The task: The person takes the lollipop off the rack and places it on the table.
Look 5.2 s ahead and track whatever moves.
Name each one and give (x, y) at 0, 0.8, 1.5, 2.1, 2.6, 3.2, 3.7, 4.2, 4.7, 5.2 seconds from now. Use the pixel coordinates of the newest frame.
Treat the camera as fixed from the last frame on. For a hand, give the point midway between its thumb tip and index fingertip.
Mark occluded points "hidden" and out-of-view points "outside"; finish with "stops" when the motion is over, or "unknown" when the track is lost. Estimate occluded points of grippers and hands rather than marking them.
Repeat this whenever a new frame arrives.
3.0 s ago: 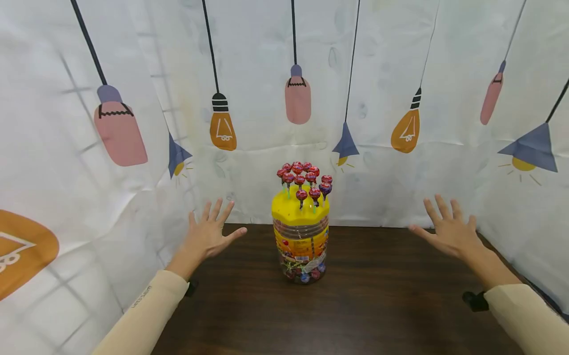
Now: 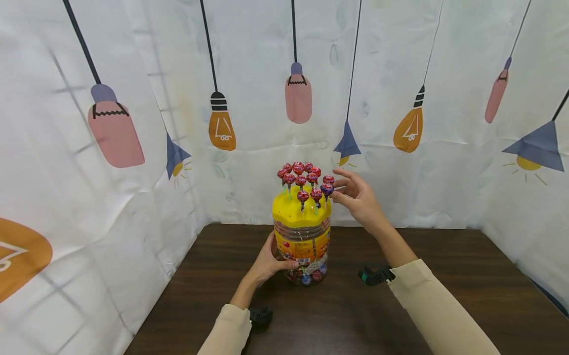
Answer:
red lollipop with yellow stick: (328, 180) (343, 174) (361, 212) (366, 218) (366, 230) (365, 241) (367, 240) (363, 240) stops
right hand: (324, 182) (335, 175) (353, 214) (359, 222) (359, 233) (359, 244) (359, 244) (356, 244) stops

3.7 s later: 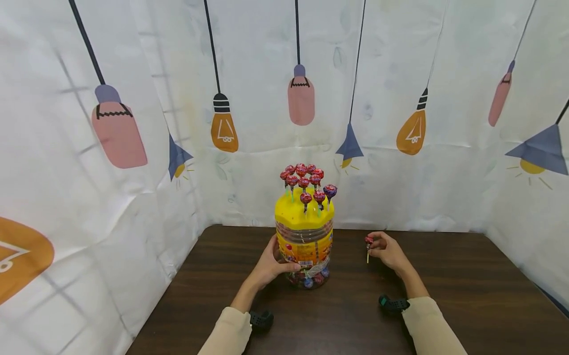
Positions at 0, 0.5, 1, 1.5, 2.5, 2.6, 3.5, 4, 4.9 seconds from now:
purple lollipop with white stick: (330, 192) (330, 192) (330, 192) (330, 192) (330, 192) (330, 192) (354, 173) (364, 191) (379, 219)
right hand: (362, 246) (359, 247) (358, 248) (358, 250) (329, 192) (325, 193) (343, 174) (354, 192) (369, 220)

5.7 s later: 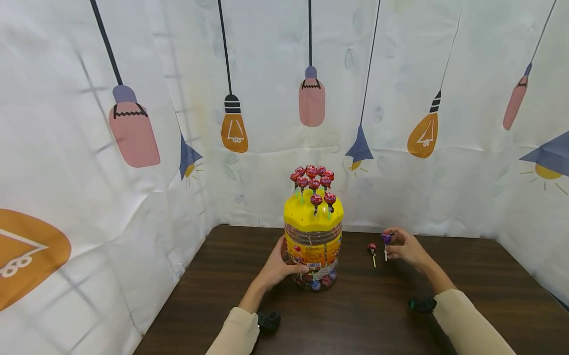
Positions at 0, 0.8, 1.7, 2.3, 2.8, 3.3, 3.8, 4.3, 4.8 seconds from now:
purple lollipop with white stick: (387, 240) (383, 246) stops
red lollipop with green stick: (330, 200) (330, 200) (330, 200) (330, 200) (330, 200) (330, 200) (329, 200) (339, 186) (356, 193)
right hand: (379, 242) (375, 249) (375, 249) (364, 209) (339, 202) (323, 203) (321, 202) (329, 188) (348, 195)

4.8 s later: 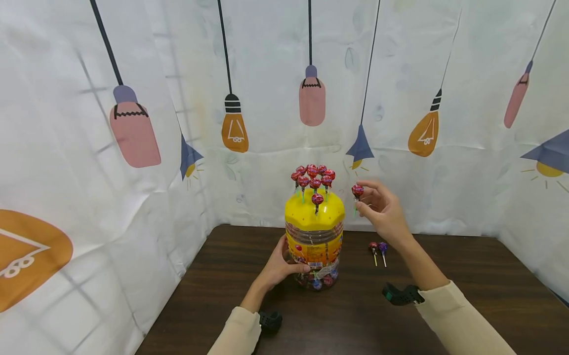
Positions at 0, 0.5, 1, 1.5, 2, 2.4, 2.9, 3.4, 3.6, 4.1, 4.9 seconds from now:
red lollipop with green stick: (357, 192) (373, 210) (388, 222) (393, 233) (393, 240) (394, 243) (392, 246) stops
right hand: (349, 194) (366, 212) (379, 225) (386, 235) (386, 245) (387, 247) (385, 250) (383, 252) (386, 248) (370, 212) (318, 201)

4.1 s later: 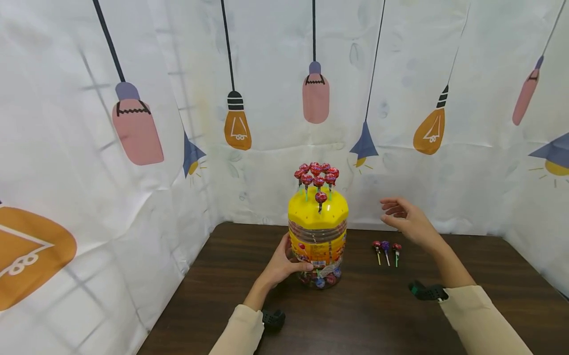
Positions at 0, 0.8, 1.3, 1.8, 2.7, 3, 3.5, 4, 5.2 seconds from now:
red lollipop with yellow stick: (321, 199) (321, 199) (319, 199) (322, 195) (363, 196) (379, 206) (393, 219) (404, 229) (407, 245)
right hand: (374, 211) (322, 200) (313, 200) (314, 196) (354, 197) (369, 207) (385, 220) (395, 230) (399, 247)

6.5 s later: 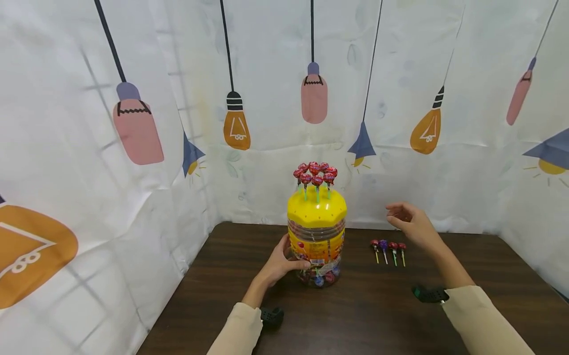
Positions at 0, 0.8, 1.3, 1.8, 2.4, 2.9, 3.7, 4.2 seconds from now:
red lollipop with green stick: (329, 179) (329, 179) (328, 178) (339, 169) (364, 191) (378, 208) (403, 214) (414, 232)
right hand: (379, 215) (326, 186) (323, 183) (331, 171) (358, 193) (371, 211) (396, 216) (406, 234)

